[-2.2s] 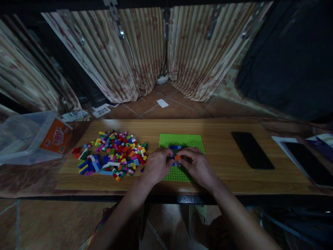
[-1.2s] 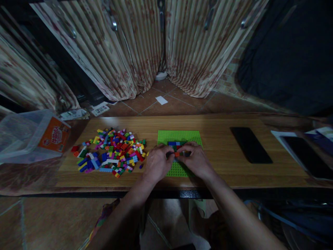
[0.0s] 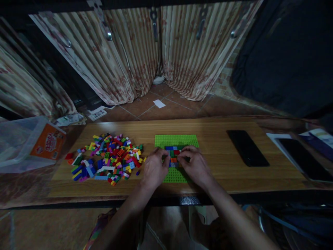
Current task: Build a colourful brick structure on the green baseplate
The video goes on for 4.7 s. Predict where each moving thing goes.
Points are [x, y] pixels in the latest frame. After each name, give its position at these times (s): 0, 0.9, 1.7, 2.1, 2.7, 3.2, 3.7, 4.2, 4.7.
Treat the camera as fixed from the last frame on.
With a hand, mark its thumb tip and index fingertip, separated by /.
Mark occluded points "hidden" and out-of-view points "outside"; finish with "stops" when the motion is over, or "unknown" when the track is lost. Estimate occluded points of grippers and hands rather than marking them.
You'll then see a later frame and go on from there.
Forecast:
orange brick: hidden hidden hidden hidden [177, 154] [181, 152] [177, 153] [177, 156] [186, 149]
left hand: [168, 157]/[170, 157] [169, 160]/[172, 160] [119, 156]/[121, 154] [119, 150]/[122, 150] [178, 153]/[178, 151] [169, 149]/[172, 150] [169, 153]/[176, 153] [170, 154]/[176, 153] [142, 149]/[148, 147]
right hand: [179, 157]/[176, 159] [179, 158]/[175, 161] [180, 155]/[179, 157] [183, 152]/[182, 153] [182, 158]/[179, 149] [180, 155]/[179, 151] [178, 157]/[178, 151] [180, 156]/[178, 155] [188, 152]/[188, 150]

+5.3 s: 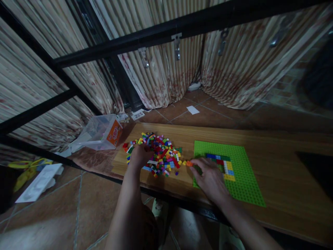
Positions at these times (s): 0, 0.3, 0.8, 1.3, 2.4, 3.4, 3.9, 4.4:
small lime green brick: hidden hidden [200, 161] [223, 160] [220, 164] [223, 165] stops
left hand: [152, 153]/[150, 151] [151, 152]/[151, 149] [199, 157]/[197, 163] [212, 156]/[213, 163] [214, 167]/[223, 163] [216, 164]/[218, 163] [216, 163]/[219, 165] [215, 160]/[218, 163]
right hand: [192, 167]/[190, 166] [187, 167]/[187, 166] [203, 166]/[199, 158] [226, 164]/[222, 160] [222, 165]/[221, 161] [227, 163]/[224, 160] stops

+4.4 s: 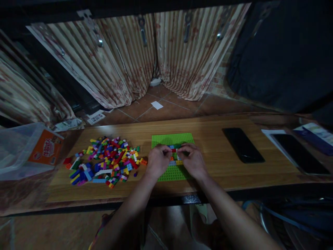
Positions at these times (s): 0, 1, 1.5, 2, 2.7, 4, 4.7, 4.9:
left hand: [169, 152]/[172, 154] [169, 154]/[172, 153] [169, 153]/[172, 152] [128, 152]/[134, 148] [122, 158]/[123, 158] [106, 154]/[111, 148] [93, 162]/[98, 154] [89, 164]/[93, 157]
right hand: [179, 152]/[176, 152] [178, 152]/[176, 152] [178, 152]/[177, 152] [170, 151]/[169, 152] [175, 147]/[174, 148] [175, 149]/[175, 149] [170, 151]/[170, 151] [168, 151]/[168, 152]

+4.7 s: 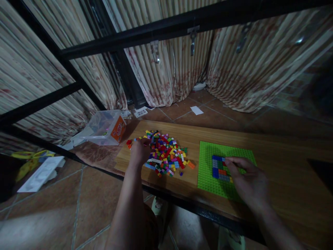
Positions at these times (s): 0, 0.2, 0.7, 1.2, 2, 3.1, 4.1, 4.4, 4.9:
left hand: [148, 148]/[151, 142] [145, 148]/[147, 143] [142, 149]/[146, 145] [137, 151]/[141, 145] [138, 165]/[134, 160] [147, 162]/[144, 157] [161, 162]/[163, 160] [176, 168]/[178, 167] [185, 169]/[183, 170]
right hand: [228, 161]/[225, 161] [226, 161]/[223, 161] [222, 161]/[221, 162] [220, 162]/[218, 162] [213, 162]/[213, 162] [210, 163]/[209, 162] [187, 168]/[183, 157] [183, 167]/[175, 159] [184, 168]/[177, 165]

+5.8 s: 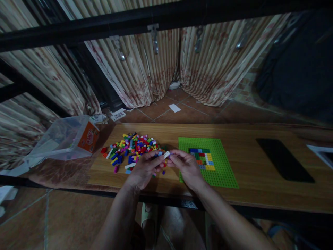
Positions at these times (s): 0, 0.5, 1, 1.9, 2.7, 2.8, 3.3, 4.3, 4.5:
long white brick: [164, 156] [146, 150] [147, 149] hidden [147, 149] stops
small purple brick: hidden [206, 154] [204, 161] [206, 162] [203, 164] [205, 163] [205, 163] hidden hidden
left hand: [166, 157]/[165, 157] [144, 153]/[146, 148] [146, 155]/[147, 147] [162, 149]/[163, 145] [195, 171]/[204, 164] [195, 171]/[204, 164] [193, 171]/[203, 163] [197, 171]/[202, 163] [200, 172]/[202, 164]
right hand: [170, 156]/[169, 154] [205, 156]/[202, 154] [204, 163]/[202, 164] [207, 161]/[203, 163] [208, 163]/[200, 162] [212, 162]/[205, 159] [210, 161]/[209, 161] stops

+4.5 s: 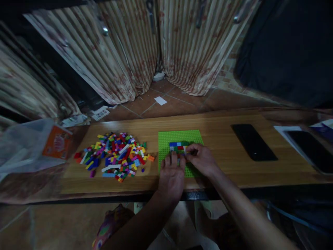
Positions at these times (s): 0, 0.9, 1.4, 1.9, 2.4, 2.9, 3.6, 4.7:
light blue brick: hidden hidden hidden [142, 138] [169, 142] [159, 137] [92, 151] hidden
small dark blue brick: hidden hidden hidden [144, 132] [172, 142] [168, 140] hidden hidden
left hand: [178, 167]/[181, 158] [185, 170]/[183, 159] unknown
right hand: [188, 156]/[186, 154] [190, 152]/[193, 153] [123, 161]/[118, 164] [139, 136]/[142, 138] [169, 143]/[170, 144] [165, 141]/[165, 142] [104, 140]/[106, 141] [142, 141]/[144, 137]

